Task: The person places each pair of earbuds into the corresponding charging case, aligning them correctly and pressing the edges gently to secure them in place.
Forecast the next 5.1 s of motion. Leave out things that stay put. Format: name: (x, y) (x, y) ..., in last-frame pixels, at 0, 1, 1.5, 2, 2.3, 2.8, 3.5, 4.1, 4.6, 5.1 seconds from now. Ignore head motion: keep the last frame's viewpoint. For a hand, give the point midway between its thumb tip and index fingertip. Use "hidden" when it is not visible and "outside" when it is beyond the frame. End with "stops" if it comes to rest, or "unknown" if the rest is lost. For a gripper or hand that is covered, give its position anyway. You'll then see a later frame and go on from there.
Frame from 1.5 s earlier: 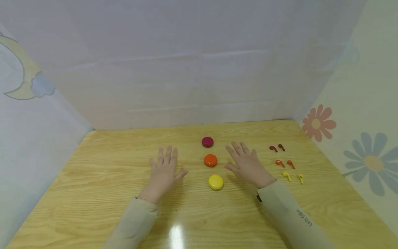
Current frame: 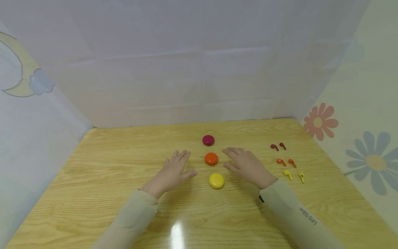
right hand: (228, 159) (224, 166) (224, 174) (225, 177) (224, 179) (222, 182) stops

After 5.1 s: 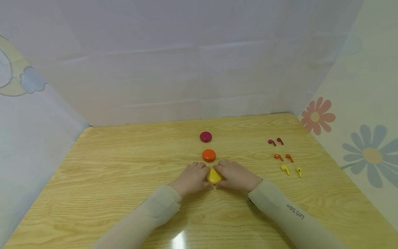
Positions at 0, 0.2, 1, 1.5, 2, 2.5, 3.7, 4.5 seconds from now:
yellow charging case: (214, 176) (214, 176) (214, 176) (216, 170) (215, 165) (214, 163) stops
left hand: (215, 180) (215, 180) (215, 179) (221, 172) (219, 167) (220, 165) (219, 162) (217, 162)
right hand: (219, 180) (218, 180) (219, 180) (219, 173) (219, 168) (219, 165) (223, 158) (223, 158)

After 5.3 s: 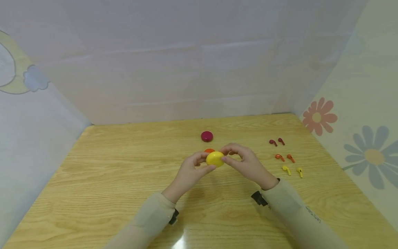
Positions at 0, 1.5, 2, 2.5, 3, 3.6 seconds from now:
right hand: (224, 157) (223, 157) (222, 155) (223, 155) (227, 152) (238, 152)

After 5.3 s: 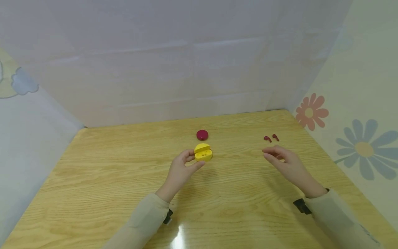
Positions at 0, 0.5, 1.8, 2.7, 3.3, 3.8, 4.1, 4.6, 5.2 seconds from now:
yellow earbud: hidden (279, 164) (279, 164) (280, 164) (280, 164) (280, 164) (280, 164) (278, 161) (270, 156)
right hand: (268, 154) (278, 155) (290, 167) (292, 169) (289, 169) (290, 169) (290, 169) (289, 167) (280, 164)

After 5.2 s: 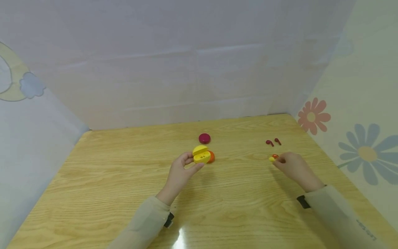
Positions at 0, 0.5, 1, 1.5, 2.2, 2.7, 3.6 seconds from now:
yellow earbud: (272, 159) (268, 157) (263, 155) (256, 154) (247, 153) (243, 154) (232, 155)
right hand: (282, 167) (274, 163) (269, 161) (261, 160) (253, 160) (248, 160) (238, 162)

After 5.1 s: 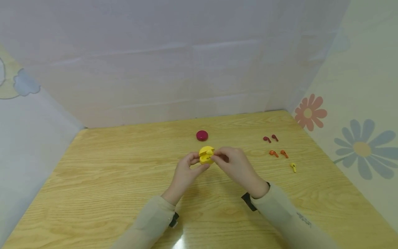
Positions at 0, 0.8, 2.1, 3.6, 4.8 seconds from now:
yellow earbud: (210, 153) (206, 155) (206, 156) (206, 157) (200, 158)
right hand: (215, 159) (212, 160) (213, 159) (217, 156) (241, 156)

